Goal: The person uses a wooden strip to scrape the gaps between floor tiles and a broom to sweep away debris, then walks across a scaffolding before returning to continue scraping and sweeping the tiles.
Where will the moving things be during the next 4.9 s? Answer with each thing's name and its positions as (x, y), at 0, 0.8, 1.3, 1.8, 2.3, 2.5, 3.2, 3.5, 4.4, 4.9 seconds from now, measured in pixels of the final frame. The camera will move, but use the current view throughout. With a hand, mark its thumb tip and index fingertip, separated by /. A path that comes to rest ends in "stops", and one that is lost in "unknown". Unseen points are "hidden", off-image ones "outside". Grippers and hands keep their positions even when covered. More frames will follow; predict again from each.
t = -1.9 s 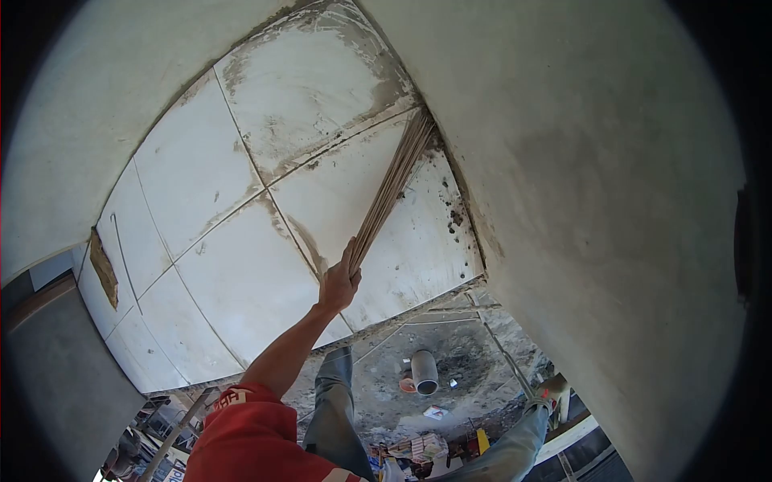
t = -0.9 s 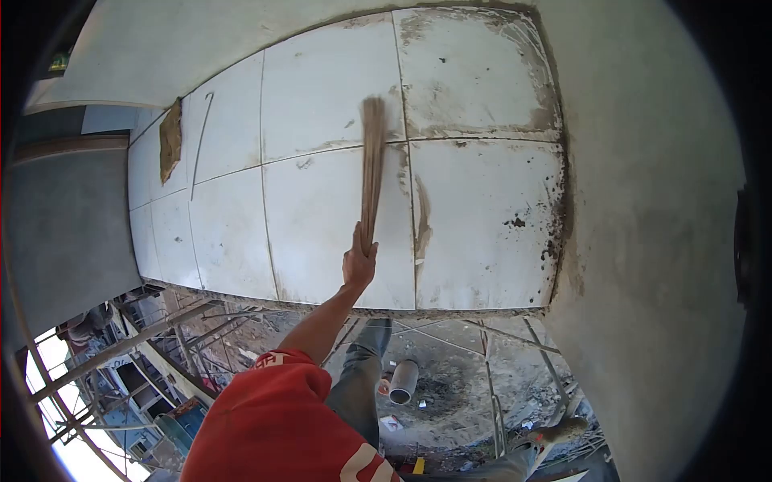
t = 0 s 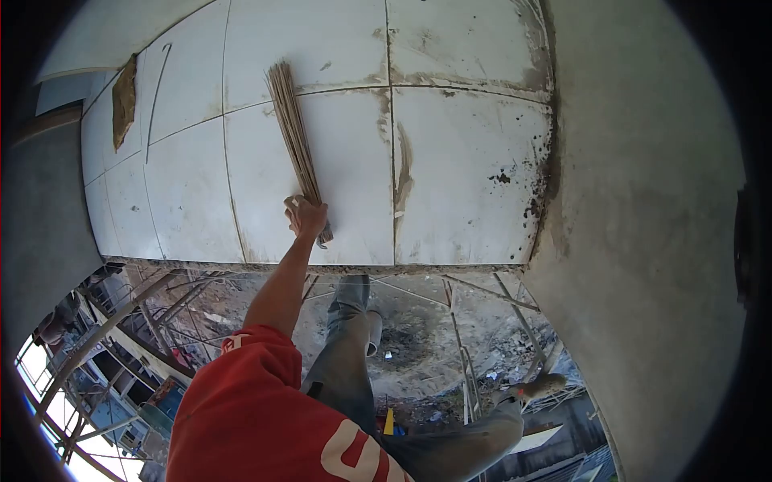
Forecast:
stick hand broom: (300, 157) (328, 167) (355, 178) (421, 166) (504, 166) (438, 178) (415, 171) (413, 175) (405, 139) (399, 135)

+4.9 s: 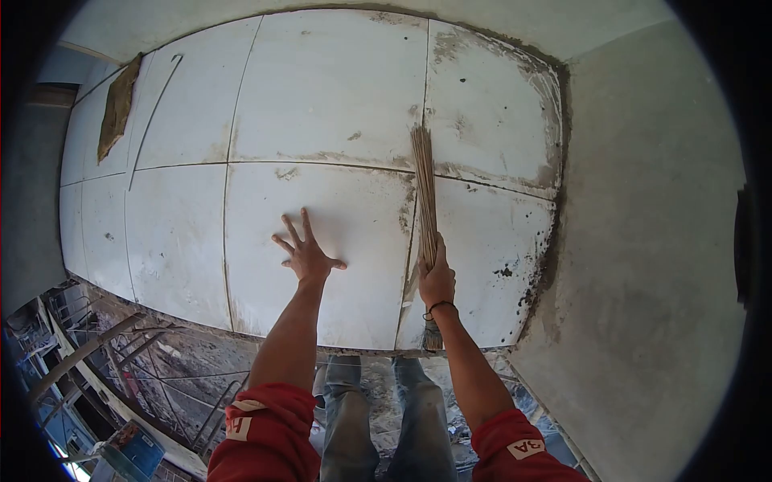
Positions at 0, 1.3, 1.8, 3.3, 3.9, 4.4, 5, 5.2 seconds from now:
stick hand broom: (427, 231) (416, 204) (481, 154) (524, 131) (545, 128) (542, 136) (499, 144) (508, 184)
right hand: (422, 255)/(442, 229) (410, 245)/(417, 211) (463, 163)/(489, 147) (516, 130)/(529, 123) (541, 130)/(553, 122) (534, 126)/(536, 130) (494, 146)/(513, 145) (505, 177)/(513, 181)

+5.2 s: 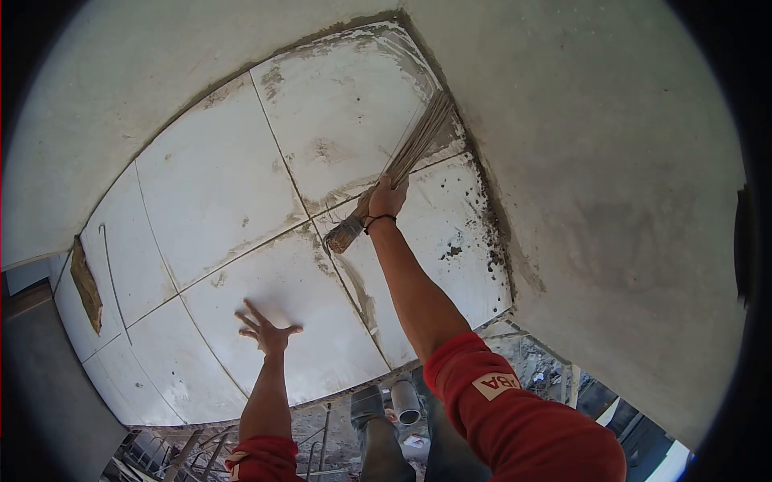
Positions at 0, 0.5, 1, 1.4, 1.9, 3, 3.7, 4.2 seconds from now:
stick hand broom: (393, 176) (416, 249) (428, 276) (397, 293) (422, 344) (392, 311) (382, 304) (363, 319)
right hand: (382, 173)/(399, 168) (399, 245)/(415, 239) (415, 279)/(427, 272) (384, 317)/(405, 303) (394, 367)/(417, 358) (418, 355)/(418, 331) (402, 346)/(402, 321) (396, 348)/(393, 322)

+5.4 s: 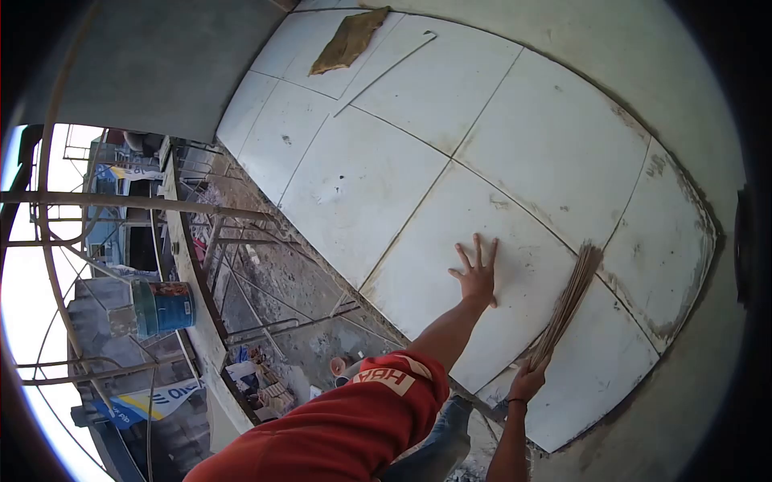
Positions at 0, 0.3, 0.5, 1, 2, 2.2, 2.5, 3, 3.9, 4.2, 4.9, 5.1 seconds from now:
stick hand broom: (556, 325) (568, 331) (579, 327) (578, 324) (582, 321) (593, 329) (597, 324) (604, 320) (609, 314) (602, 321) (566, 235) (597, 192)
left hand: (492, 306)/(496, 239) (488, 307)/(489, 235) (487, 308)/(489, 236) (487, 308)/(490, 237) (488, 307)/(489, 237) (488, 308)/(488, 238) (483, 307)/(487, 244) (466, 330)/(473, 278) (464, 313)/(476, 280) (473, 318)/(483, 272) (532, 304)/(529, 234) (532, 303)/(531, 234)
right hand: (532, 359)/(554, 351) (543, 360)/(568, 349) (553, 359)/(576, 349) (558, 362)/(577, 352) (558, 359)/(576, 351) (562, 357)/(582, 353) (564, 354)/(585, 350) (562, 358)/(580, 346) (570, 349)/(581, 349) (568, 351)/(578, 354) (568, 270)/(593, 245) (594, 210)/(617, 196)

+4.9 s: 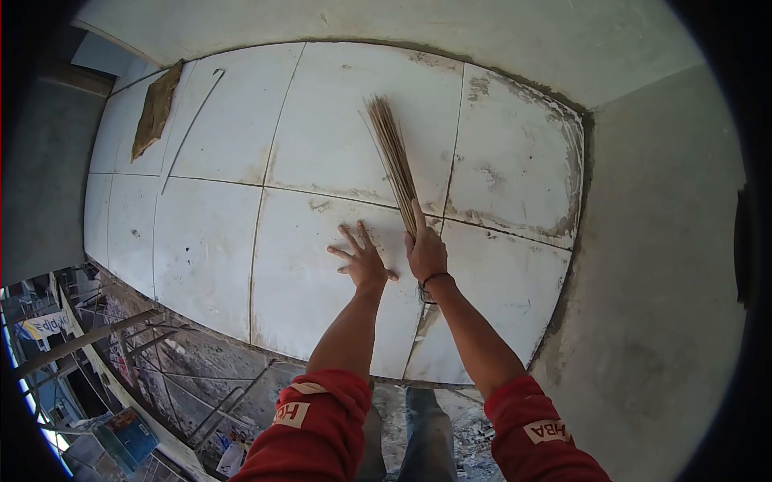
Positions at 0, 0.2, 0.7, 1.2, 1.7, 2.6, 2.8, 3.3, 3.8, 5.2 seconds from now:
stick hand broom: (405, 199) (423, 142) (419, 141) (490, 158) (500, 160) (464, 212) stops
left hand: (396, 280)/(357, 222) (396, 279)/(360, 220) (397, 278)/(361, 219) (397, 278)/(361, 219) (396, 279)/(361, 220) (398, 278)/(362, 222) (398, 236)/(372, 202) (420, 145)/(406, 119) unknown
right hand: (410, 235)/(423, 200) (415, 165)/(435, 140) (422, 161)/(439, 135) (487, 174)/(505, 155) (497, 167)/(512, 153) (488, 244)/(511, 226) (490, 258)/(513, 244) (496, 244)/(517, 227) (487, 88)/(495, 75) (559, 126)/(575, 123)

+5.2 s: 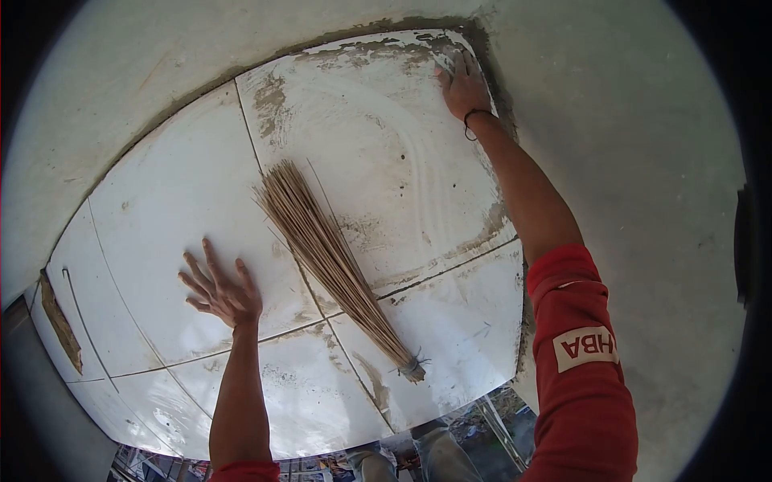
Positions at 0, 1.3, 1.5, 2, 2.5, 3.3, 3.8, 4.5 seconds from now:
stick hand broom: (339, 277) (344, 268) (336, 209) (253, 356) stops
thin wooden strip: (87, 330) (87, 330) (87, 330) (87, 330) (87, 330) (87, 330) (92, 321) (195, 439)
right hand: (430, 68)/(454, 49) (366, 339)/(360, 315) (363, 280)/(354, 248) (332, 391)/(337, 365) (196, 372)/(180, 350) (200, 368)/(180, 343) (199, 368)/(179, 343) (196, 374)/(181, 351)

